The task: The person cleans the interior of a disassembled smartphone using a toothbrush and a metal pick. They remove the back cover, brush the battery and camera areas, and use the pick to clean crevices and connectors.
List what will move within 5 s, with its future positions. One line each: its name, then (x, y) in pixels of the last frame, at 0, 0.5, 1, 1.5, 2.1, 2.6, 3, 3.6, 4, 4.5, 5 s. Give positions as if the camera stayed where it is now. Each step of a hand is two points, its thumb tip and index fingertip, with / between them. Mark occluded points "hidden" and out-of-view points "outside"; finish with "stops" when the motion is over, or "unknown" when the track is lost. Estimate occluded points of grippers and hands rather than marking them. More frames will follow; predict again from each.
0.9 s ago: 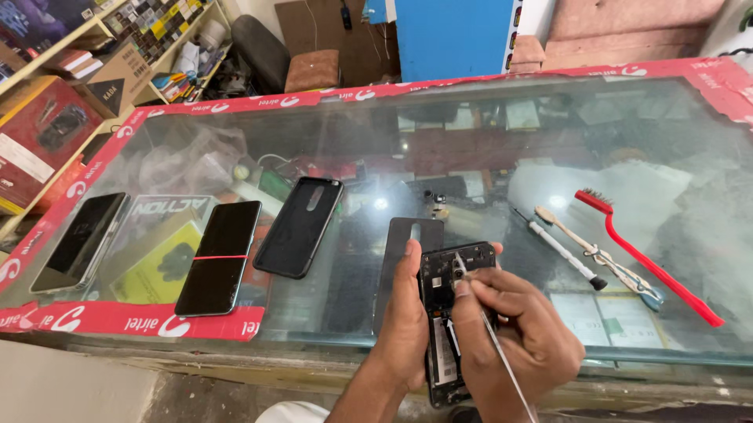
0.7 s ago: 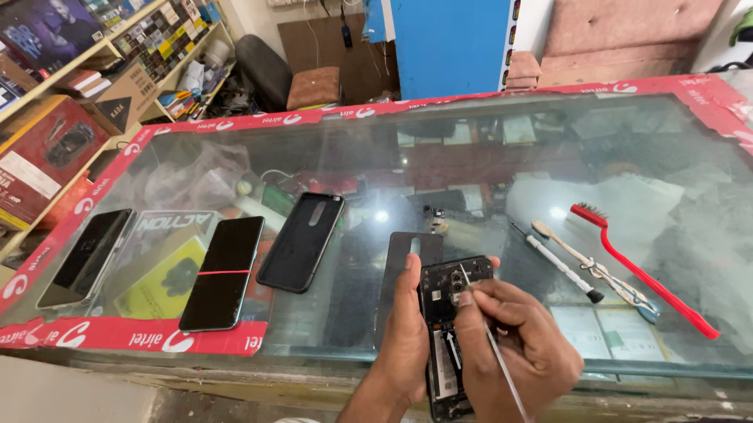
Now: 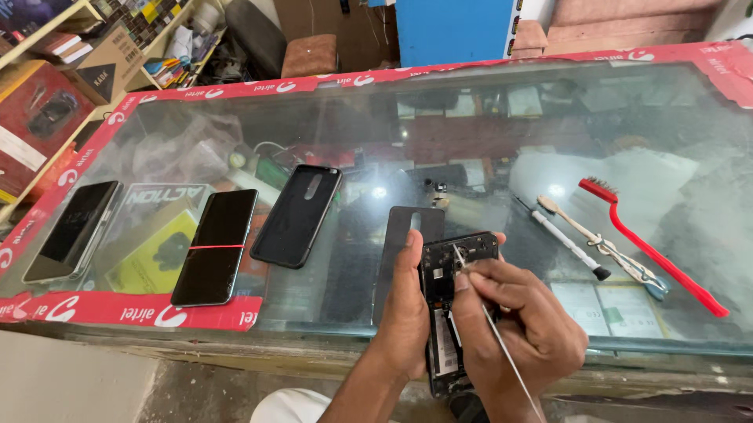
long metal pick: (497, 334) (490, 337) (502, 338) (503, 341) (510, 343) (516, 346) (515, 343) (536, 348) (522, 347) (536, 349) (540, 345)
right hand: (469, 269)/(482, 275) (469, 270)/(481, 279) (469, 270)/(482, 276) (468, 272)/(479, 279) (487, 270)/(495, 276) (491, 266)/(497, 271) (493, 265)/(500, 267) (499, 265)/(503, 268) (492, 267)/(498, 275) (502, 269)/(508, 277) (498, 269)/(506, 275)

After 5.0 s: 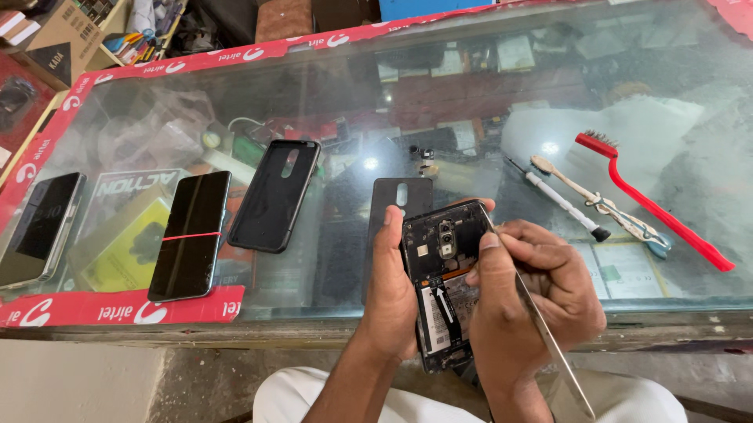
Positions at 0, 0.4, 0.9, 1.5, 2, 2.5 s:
long metal pick: (538, 315) (529, 321) (541, 318) (543, 321) (549, 329) (582, 322)
right hand: (491, 238)/(500, 244) (492, 239)/(498, 246) (500, 237)/(505, 250) (503, 241)/(507, 249) (501, 243)/(506, 253) (510, 244)/(521, 256)

